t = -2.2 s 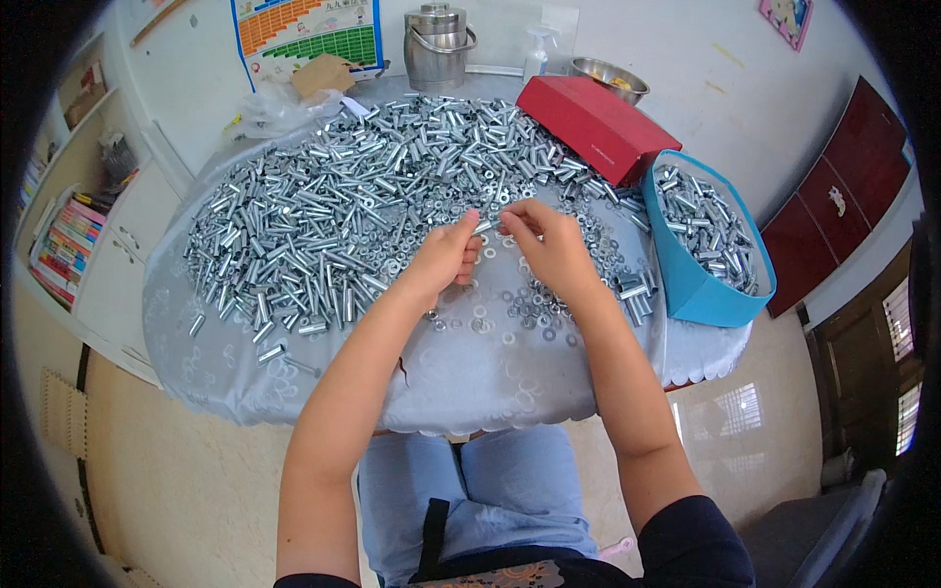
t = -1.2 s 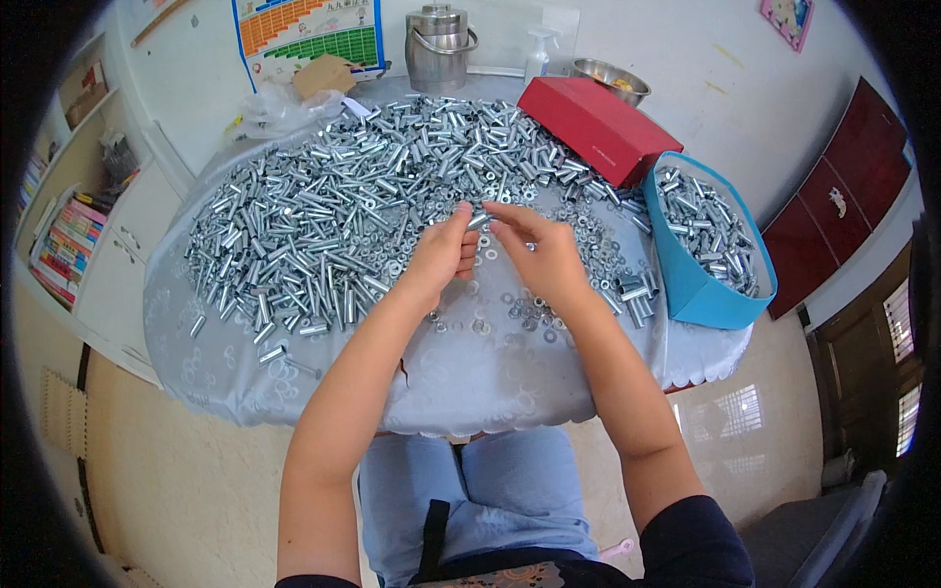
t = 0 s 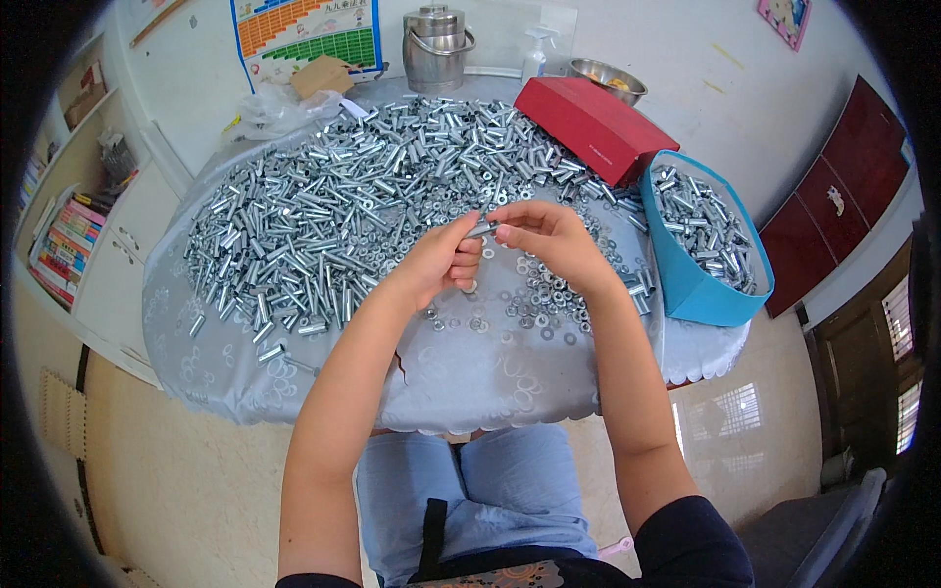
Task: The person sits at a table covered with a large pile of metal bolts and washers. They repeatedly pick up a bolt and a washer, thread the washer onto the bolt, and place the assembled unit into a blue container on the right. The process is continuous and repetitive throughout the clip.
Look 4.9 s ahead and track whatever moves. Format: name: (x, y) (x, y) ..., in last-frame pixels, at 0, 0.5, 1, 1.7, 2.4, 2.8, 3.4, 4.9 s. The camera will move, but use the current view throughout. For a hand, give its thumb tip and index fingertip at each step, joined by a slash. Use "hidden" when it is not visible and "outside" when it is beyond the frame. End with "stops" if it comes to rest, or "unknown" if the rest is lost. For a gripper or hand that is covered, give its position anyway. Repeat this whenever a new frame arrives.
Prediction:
silver sleeve anchor bolt: (479, 229) (476, 228) (475, 230) (449, 224) (457, 230) (466, 230) (470, 234) (457, 227)
small metal washer: hidden hidden hidden (510, 237) (496, 228) (489, 222) (486, 226) hidden
left hand: (475, 211)/(457, 249) (471, 212)/(453, 248) (471, 210)/(451, 247) (447, 204)/(433, 242) (456, 210)/(441, 247) (464, 214)/(444, 250) (470, 220)/(447, 251) (457, 212)/(442, 244)
right hand: (501, 233)/(493, 218) (500, 232)/(494, 216) (488, 238)/(483, 219) (519, 247)/(516, 235) (499, 237)/(502, 230) (496, 224)/(493, 219) (495, 227)/(492, 224) (526, 256)/(527, 246)

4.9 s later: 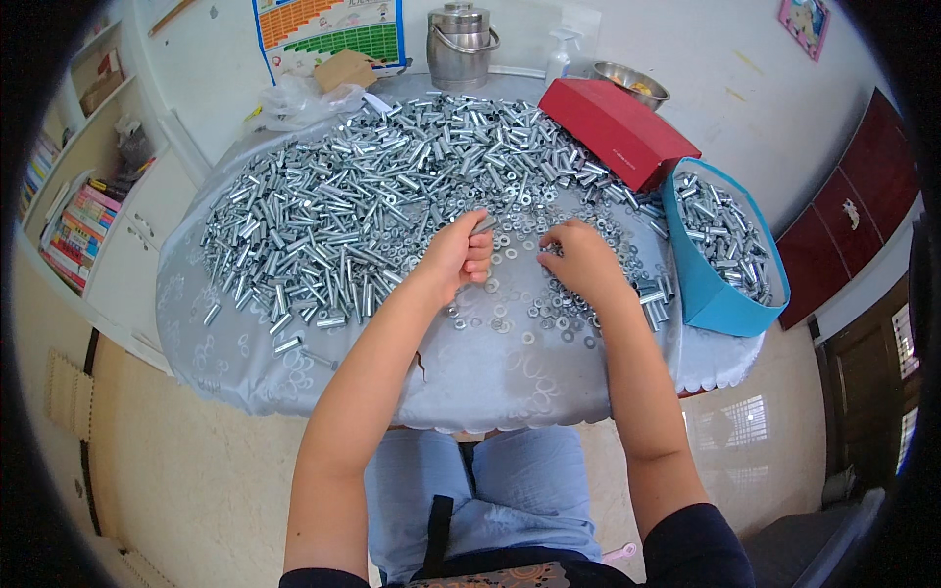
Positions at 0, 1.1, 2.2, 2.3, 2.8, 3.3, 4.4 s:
silver sleeve anchor bolt: (482, 225) (497, 230) (499, 240) stops
small metal nut: (543, 250) (513, 224) (516, 239) (519, 241) (519, 236) (514, 234) hidden
left hand: (482, 210)/(466, 242) (489, 212)/(474, 245) (494, 217)/(480, 252) stops
right hand: (548, 257)/(550, 248) (517, 223)/(518, 233) (514, 244)/(523, 245) (517, 250)/(528, 258) (518, 227)/(525, 247) (517, 226)/(520, 248) (507, 241)/(517, 255)

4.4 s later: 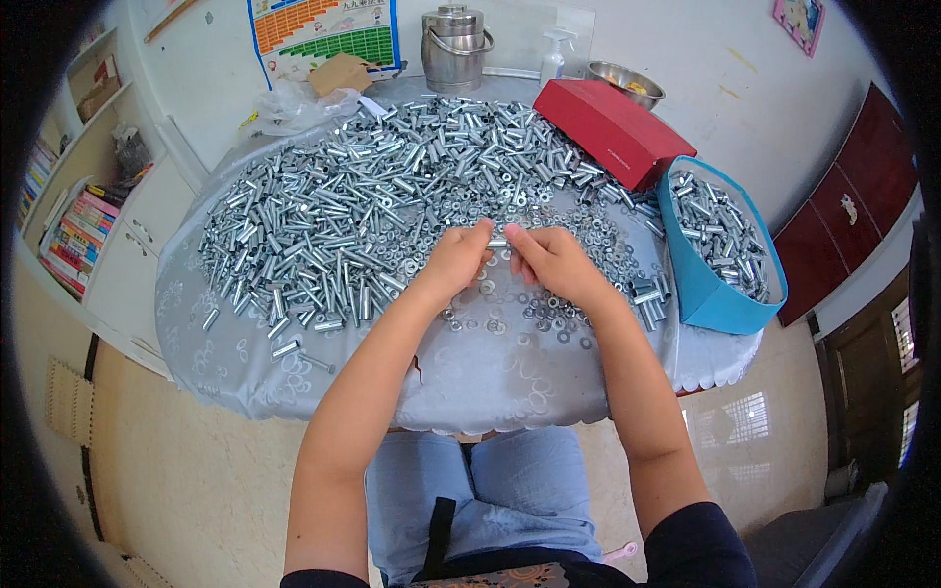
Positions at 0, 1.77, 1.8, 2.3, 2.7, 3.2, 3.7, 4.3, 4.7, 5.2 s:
silver sleeve anchor bolt: (497, 243) (665, 156) (684, 165) hidden hidden hidden hidden hidden hidden hidden
silver sleeve anchor bolt: hidden hidden hidden hidden hidden hidden hidden (391, 206) (432, 201) (478, 219)
silver metal sleeve: hidden hidden hidden hidden hidden hidden hidden hidden (615, 215) (527, 212)
left hand: (490, 219)/(482, 255) (458, 187)/(477, 242) (459, 187)/(477, 243) (468, 202)/(468, 238) (444, 220)/(421, 211) (399, 220)/(375, 210) (417, 225)/(400, 225) (413, 215)/(405, 214) (437, 203)/(436, 202) (486, 218)/(488, 221)
right hand: (502, 243)/(512, 256) (679, 179)/(656, 180) (702, 184)/(678, 172) (615, 179)/(610, 187) (588, 232)/(628, 221) (612, 223)/(644, 219) (621, 237)/(638, 219) (623, 233)/(619, 212) (613, 227)/(612, 206) (543, 214)/(540, 200)

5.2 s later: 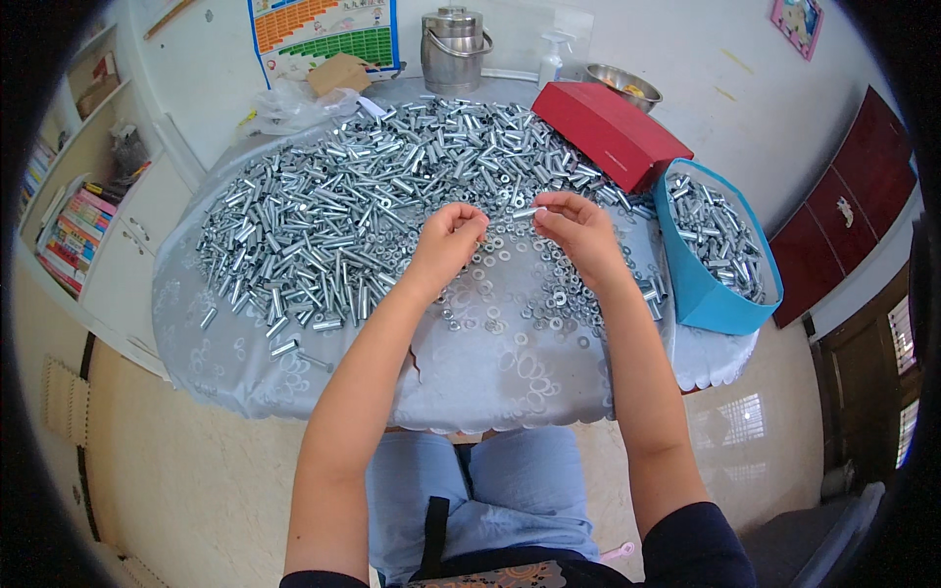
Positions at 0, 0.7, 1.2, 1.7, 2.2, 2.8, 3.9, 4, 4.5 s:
silver sleeve anchor bolt: (476, 219) (491, 237) (491, 229) (471, 224) (467, 222) (487, 232) (488, 232) (488, 230) (480, 229)
silver metal sleeve: (525, 213) (497, 236) hidden hidden hidden hidden hidden hidden hidden
small metal washer: hidden hidden hidden hidden (500, 247) (502, 222) (494, 227) hidden hidden
left hand: (484, 219)/(485, 221) (492, 211)/(496, 245) (496, 215)/(495, 243) (468, 209)/(469, 229) (471, 208)/(472, 228) (490, 220)/(490, 246) (490, 205)/(494, 239) (488, 207)/(492, 239) (481, 212)/(485, 235)
right hand: (540, 215)/(537, 201) (495, 243)/(493, 233) (507, 227)/(505, 227) (507, 250)/(504, 236) (509, 256)/(503, 243) (509, 229)/(507, 219) (512, 232)/(500, 224) (517, 228)/(506, 220) (518, 251)/(518, 242)

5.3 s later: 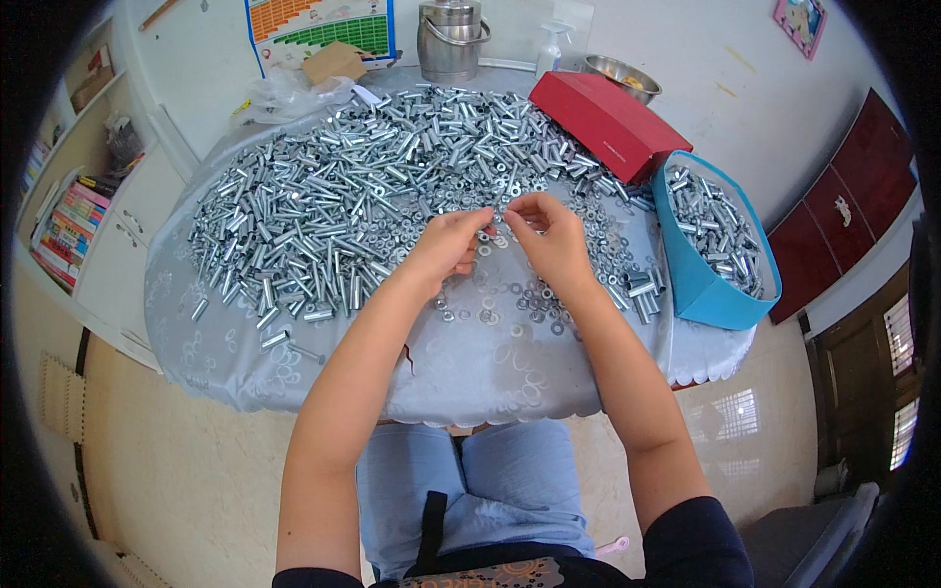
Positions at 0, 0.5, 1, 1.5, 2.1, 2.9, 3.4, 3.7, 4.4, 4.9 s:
silver sleeve anchor bolt: (485, 226) (484, 226) (466, 214) (475, 218) (485, 221) (479, 229) (484, 231) stops
small metal nut: hidden hidden hidden (490, 240) (493, 215) hidden hidden hidden (497, 237) (500, 238)
left hand: (488, 210)/(493, 235) (488, 209)/(486, 230) (470, 201)/(475, 215) (479, 203)/(484, 223) (485, 205)/(488, 231) (475, 197)/(479, 230) (487, 195)/(489, 229) stops
right hand: (511, 215)/(513, 209) (501, 225)/(499, 215) (505, 225)/(498, 218) (500, 248)/(498, 235) (498, 219)/(493, 210) (489, 230)/(505, 267) (485, 241)/(494, 260) (489, 245)/(498, 265) (486, 239)/(494, 258) (489, 227)/(491, 250)

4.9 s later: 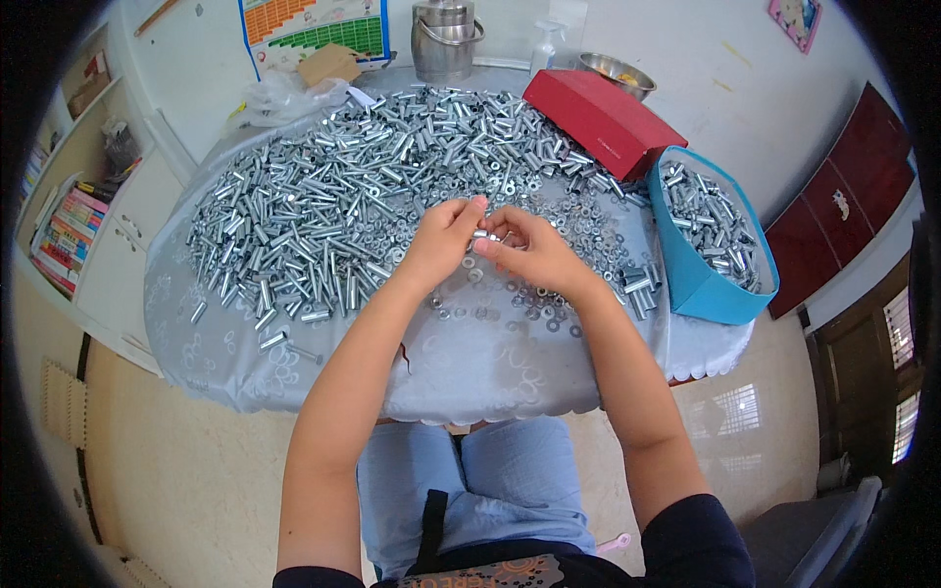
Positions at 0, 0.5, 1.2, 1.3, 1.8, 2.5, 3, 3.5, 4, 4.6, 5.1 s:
left hand: (484, 197)/(482, 225) (479, 196)/(478, 219) (476, 195)/(478, 218) (476, 191)/(479, 213) (465, 182)/(476, 205) (464, 215)/(442, 217) (420, 224)/(382, 209) (416, 223)/(405, 211) (425, 219)/(422, 204) stops
right hand: (484, 226)/(487, 249) (484, 232)/(494, 258) (481, 233)/(490, 256) (484, 226)/(496, 257) (689, 166)/(662, 172) (575, 213)/(594, 213) (571, 219)/(616, 219) (568, 211)/(610, 213) (603, 279)/(621, 258) (594, 299)/(634, 261) (591, 252)/(619, 222)

